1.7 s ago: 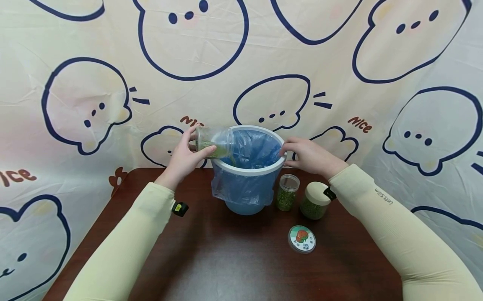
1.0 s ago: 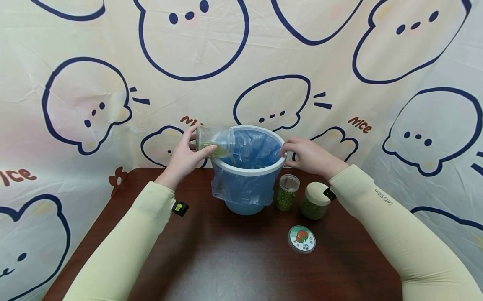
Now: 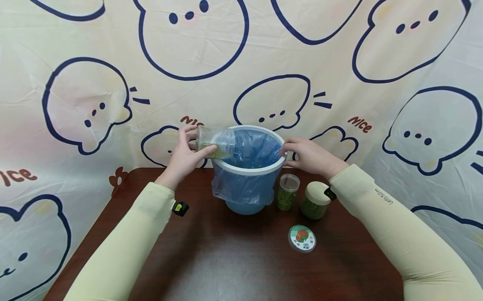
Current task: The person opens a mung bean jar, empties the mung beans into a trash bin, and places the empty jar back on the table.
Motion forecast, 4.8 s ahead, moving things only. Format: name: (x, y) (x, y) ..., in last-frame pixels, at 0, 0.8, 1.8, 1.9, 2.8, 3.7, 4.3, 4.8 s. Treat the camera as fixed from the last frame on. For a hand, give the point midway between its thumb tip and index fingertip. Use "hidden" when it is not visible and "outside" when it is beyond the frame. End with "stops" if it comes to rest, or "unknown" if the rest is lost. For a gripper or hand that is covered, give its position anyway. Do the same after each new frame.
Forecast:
wide clear plastic jar: (216, 143) (217, 143) (219, 144) (220, 144) (225, 142) (233, 142) (238, 141) (234, 141)
left hand: (200, 135) (202, 135) (206, 134) (206, 134) (214, 131) (230, 131) (229, 131) (220, 138)

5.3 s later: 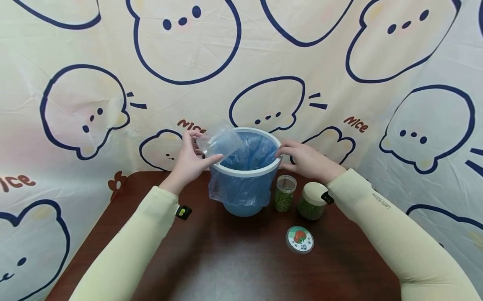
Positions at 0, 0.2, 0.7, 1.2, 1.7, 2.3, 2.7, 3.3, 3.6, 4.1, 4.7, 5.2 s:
wide clear plastic jar: (220, 143) (214, 143) (200, 149) (184, 166) (180, 191) (176, 211) (171, 217) (170, 220) stops
left hand: (206, 145) (200, 145) (189, 152) (178, 172) (176, 192) (172, 213) (167, 219) (165, 224) (163, 225) (159, 218) (174, 207) (192, 204)
right hand: (272, 163) (273, 163) (280, 163) (285, 175) (292, 197) (293, 214) (291, 221) (292, 222) (294, 221) (298, 220) (309, 209) (314, 197)

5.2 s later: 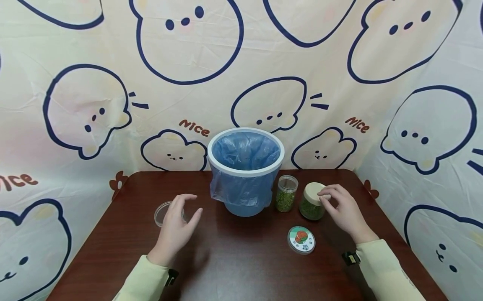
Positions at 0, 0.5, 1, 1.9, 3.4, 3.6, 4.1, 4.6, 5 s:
round glass jar of mung beans: (314, 206) (314, 206) (313, 205) (313, 205) (278, 209) (271, 214) (258, 225) stops
cream screw lid: (317, 193) (317, 193) (316, 193) (317, 193) (286, 195) (278, 201) (265, 212) (262, 216) (262, 216)
left hand: (194, 204) (219, 212) (233, 219) (226, 212) (243, 210) (247, 212) (249, 220) (254, 226) (254, 227)
right hand: (315, 197) (308, 190) (306, 191) (311, 190) (276, 193) (267, 199) (255, 210) (252, 214) (250, 215)

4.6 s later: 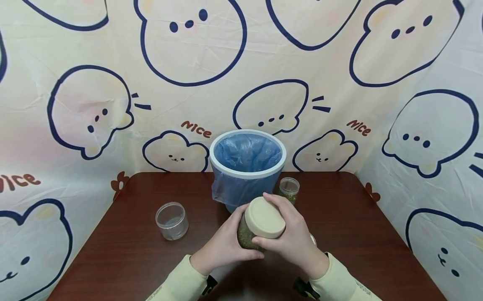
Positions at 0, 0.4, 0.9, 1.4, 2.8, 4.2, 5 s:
round glass jar of mung beans: (257, 228) (257, 229) (256, 229) (253, 228) (255, 242) (252, 255) (249, 245)
cream screw lid: (265, 217) (265, 218) (263, 218) (262, 218) (266, 232) (264, 246) (261, 235)
left hand: (256, 227) (255, 229) (254, 229) (253, 229) (255, 243) (253, 252) (246, 244)
right hand: (254, 216) (252, 217) (251, 216) (250, 218) (250, 230) (248, 246) (253, 234)

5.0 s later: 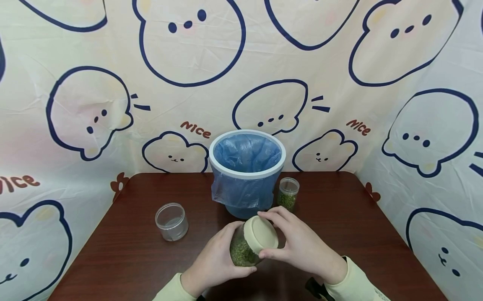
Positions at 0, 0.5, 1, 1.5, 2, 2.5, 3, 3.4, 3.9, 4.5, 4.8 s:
cream screw lid: (261, 236) (262, 239) (263, 242) (265, 243) (263, 239) (263, 239) (264, 244) (264, 247) (263, 242) (264, 241) (266, 246)
right hand: (253, 234) (254, 237) (257, 242) (259, 246) (257, 233) (254, 233) (256, 243) (260, 251) (258, 243) (255, 239) (256, 245)

